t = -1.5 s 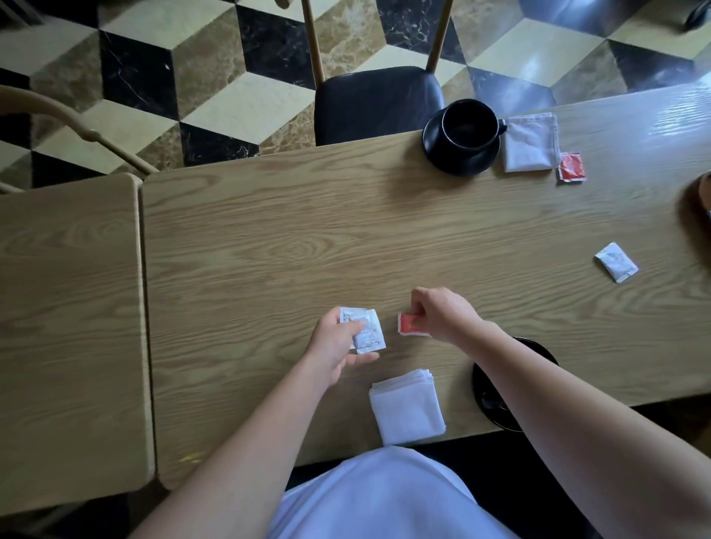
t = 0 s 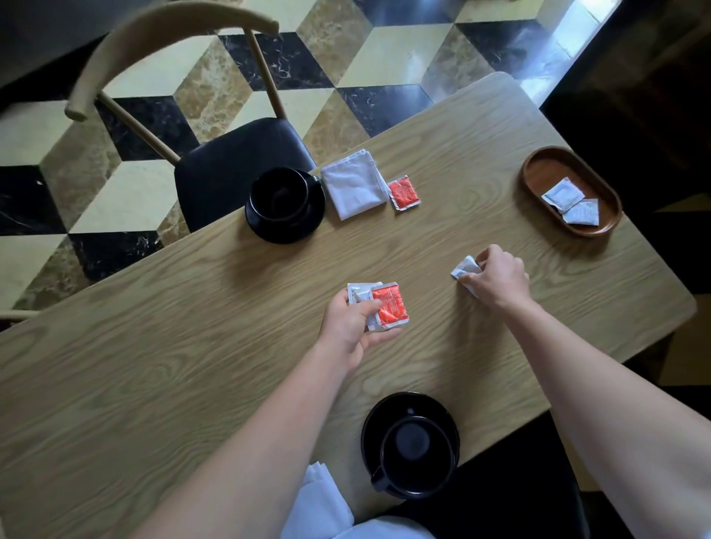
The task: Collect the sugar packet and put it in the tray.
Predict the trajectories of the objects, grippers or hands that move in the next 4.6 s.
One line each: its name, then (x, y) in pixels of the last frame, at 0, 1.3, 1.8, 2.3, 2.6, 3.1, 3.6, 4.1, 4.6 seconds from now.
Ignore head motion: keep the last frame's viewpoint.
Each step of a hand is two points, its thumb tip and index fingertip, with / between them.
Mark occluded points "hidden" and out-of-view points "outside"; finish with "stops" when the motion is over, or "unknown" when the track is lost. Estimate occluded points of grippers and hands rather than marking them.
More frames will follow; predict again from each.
white sugar packet bunch: (361, 299) (330, 246) (276, 299) outside outside hidden hidden hidden hidden
red sugar packet: (390, 304) (347, 248) (298, 302) outside outside hidden hidden hidden hidden
white sugar packet: (467, 270) (367, 244) (309, 315) outside hidden hidden hidden hidden hidden
red sugar packet: (403, 192) (402, 193) (345, 294) outside hidden hidden hidden hidden hidden
left hand: (381, 310)/(380, 295) (361, 257)/(348, 245) (315, 310)/(301, 290) outside unknown
right hand: (463, 275)/(480, 267) (401, 196)/(419, 197) (340, 307)/(344, 293) outside unknown

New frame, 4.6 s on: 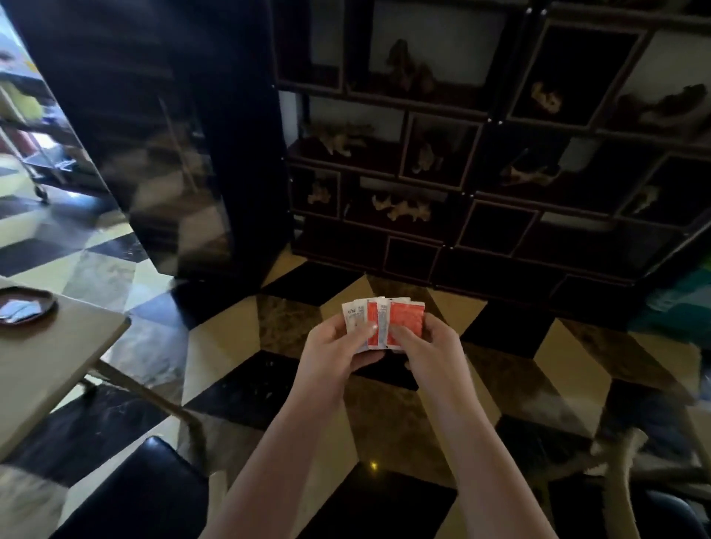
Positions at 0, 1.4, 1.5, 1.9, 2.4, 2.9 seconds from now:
white sugar packet bunch: (355, 317) (52, 293) (37, 297) (25, 304) outside outside
red sugar packet: (373, 321) (63, 285) (47, 289) (35, 297) (6, 306) (5, 303)
white sugar packet: (383, 322) (70, 279) (54, 283) (38, 292) (3, 302) outside
red sugar packet: (405, 322) (86, 268) (68, 272) (40, 276) outside outside
left hand: (369, 319)/(377, 313) (80, 280)/(67, 287) (67, 285)/(55, 291) (37, 297)/(39, 297) (2, 307)/(11, 312) (1, 309)/outside
right hand: (392, 317)/(391, 314) (79, 271)/(75, 275) (62, 276)/(58, 280) (35, 282)/(38, 287) outside outside

